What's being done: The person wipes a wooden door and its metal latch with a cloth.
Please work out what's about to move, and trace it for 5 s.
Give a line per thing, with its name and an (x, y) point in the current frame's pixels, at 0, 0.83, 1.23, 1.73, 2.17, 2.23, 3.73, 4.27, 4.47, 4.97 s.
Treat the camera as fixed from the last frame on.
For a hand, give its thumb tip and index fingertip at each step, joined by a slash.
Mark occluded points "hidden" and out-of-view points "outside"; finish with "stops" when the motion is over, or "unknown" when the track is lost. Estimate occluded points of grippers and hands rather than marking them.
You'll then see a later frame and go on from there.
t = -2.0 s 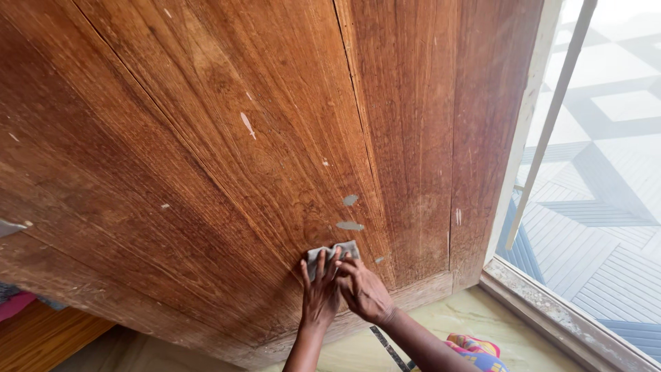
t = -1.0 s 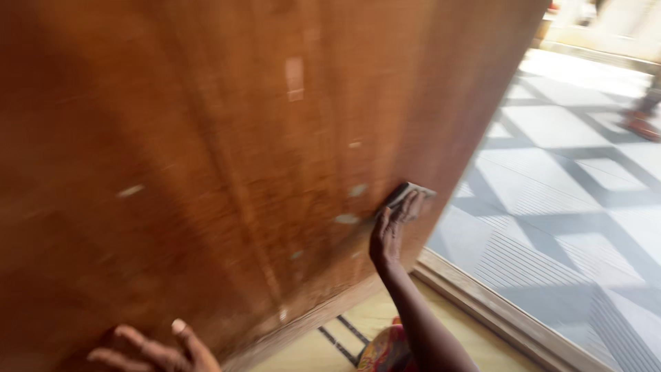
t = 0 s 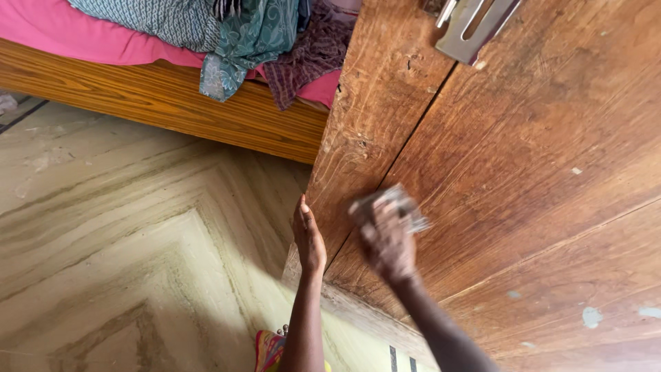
grey cloth: (388, 211) (329, 207) (368, 227) (363, 245) (608, 201) (642, 203) (548, 236) outside (625, 268) outside
left hand: (304, 208)/(300, 194) (290, 218)/(280, 205) (300, 220)/(296, 204) (312, 216)/(287, 202) (350, 220)/(336, 207) (349, 221)/(342, 208) (338, 220)/(335, 211) (349, 210)/(334, 202) (354, 213)/(338, 208) unknown
right hand: (372, 236)/(371, 211) (347, 210)/(318, 200) (380, 235)/(362, 223) (356, 265)/(355, 238) (512, 217)/(582, 201) (555, 211)/(639, 198) (484, 243)/(527, 227) (576, 243)/(641, 234) (549, 264)/(605, 260) (660, 281)/outside

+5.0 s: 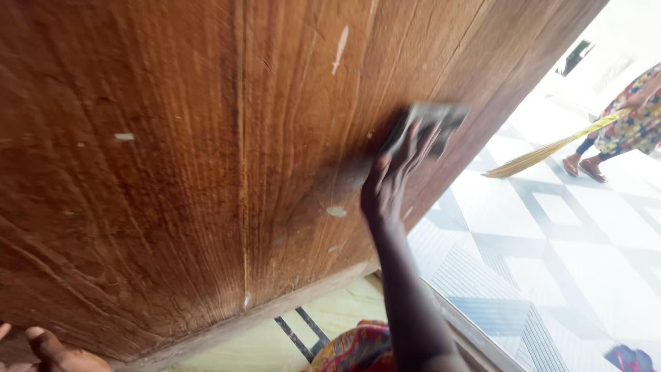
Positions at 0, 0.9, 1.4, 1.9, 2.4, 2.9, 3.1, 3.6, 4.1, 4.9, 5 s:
grey cloth: (424, 129) (256, 224) (201, 48) outside outside outside outside outside outside outside (51, 290)
right hand: (381, 163)/(413, 130) (214, 285)/(227, 233) (90, 138)/(117, 40) outside outside outside outside outside outside outside (80, 313)/(12, 304)

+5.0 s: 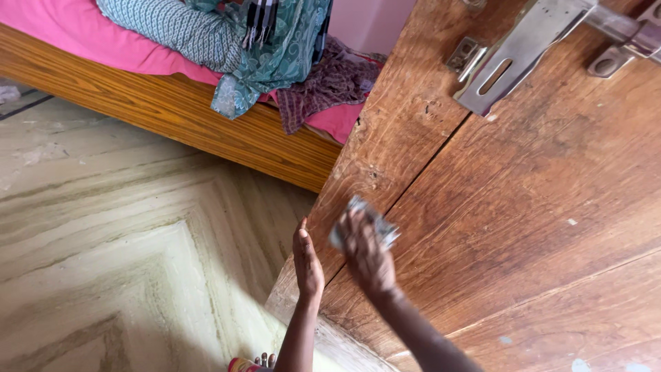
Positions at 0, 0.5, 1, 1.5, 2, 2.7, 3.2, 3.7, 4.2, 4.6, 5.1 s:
grey cloth: (362, 226) (388, 196) (318, 296) (287, 272) (338, 318) (516, 198) outside (529, 8) outside (529, 5) (538, 20)
left hand: (301, 233)/(303, 217) (291, 237)/(298, 221) (287, 239)/(296, 220) (301, 236)/(301, 221) (301, 238)/(301, 222) (297, 236)/(294, 220) (302, 238)/(288, 224) (301, 237)/(289, 222) (307, 236)/(286, 221) (322, 245)/(295, 221) (492, 115)/(500, 65)
right hand: (356, 248)/(350, 218) (360, 220)/(370, 190) (307, 304)/(297, 282) (296, 285)/(285, 265) (331, 337)/(321, 316) (476, 223)/(486, 185) (648, 76)/outside (516, 26)/outside outside (499, 14)/outside (520, 37)/outside

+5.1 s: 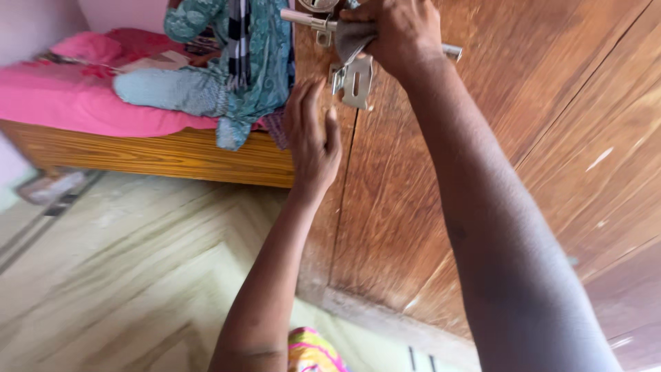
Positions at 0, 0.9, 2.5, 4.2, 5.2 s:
grey cloth: (358, 36) (435, 52) (434, 84) (550, 340) (483, 277)
left hand: (331, 109)/(319, 81) (375, 93)/(381, 31) (379, 79)/(380, 29) (384, 71)/(379, 81) (380, 71)/(362, 56)
right hand: (354, 49)/(351, 17) (448, 73)/(418, 40) (386, 118)/(408, 72) (594, 327)/(586, 349) (450, 283)/(482, 266)

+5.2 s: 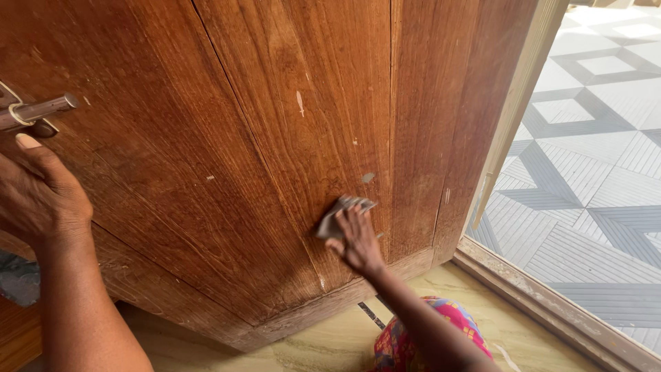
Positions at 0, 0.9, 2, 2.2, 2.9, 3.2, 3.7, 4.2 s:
grey cloth: (344, 215) (368, 176) (368, 181) (367, 199) (371, 138) (363, 231) (312, 104) (310, 262)
left hand: (32, 156)/(10, 149) (35, 154)/(51, 143) (39, 161)/(59, 145) (42, 162)/(59, 145) outside outside outside outside
right hand: (326, 242)/(338, 207) (341, 204)/(365, 170) (341, 207)/(364, 173) (342, 223)/(365, 191) (333, 167)/(365, 126) (340, 252)/(359, 218) (276, 147)/(303, 86) (301, 297)/(293, 265)

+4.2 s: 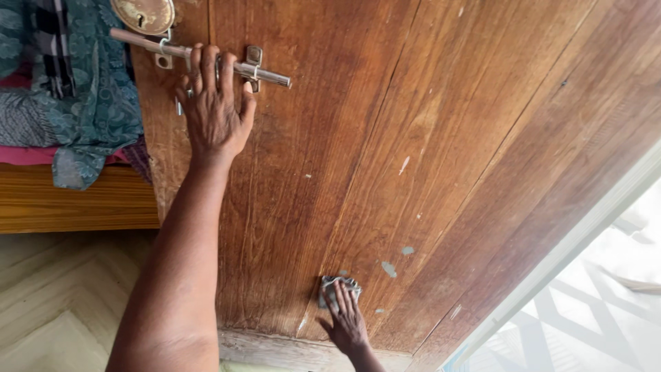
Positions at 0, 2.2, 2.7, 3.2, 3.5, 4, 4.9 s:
grey cloth: (339, 291) (485, 294) (398, 339) (479, 287) (486, 231) (412, 164) (258, 263)
right hand: (315, 317)/(325, 285) (476, 285)/(494, 295) (427, 331)/(405, 326) (488, 275)/(494, 287) (479, 221)/(502, 221) (384, 180)/(421, 153) (240, 299)/(232, 268)

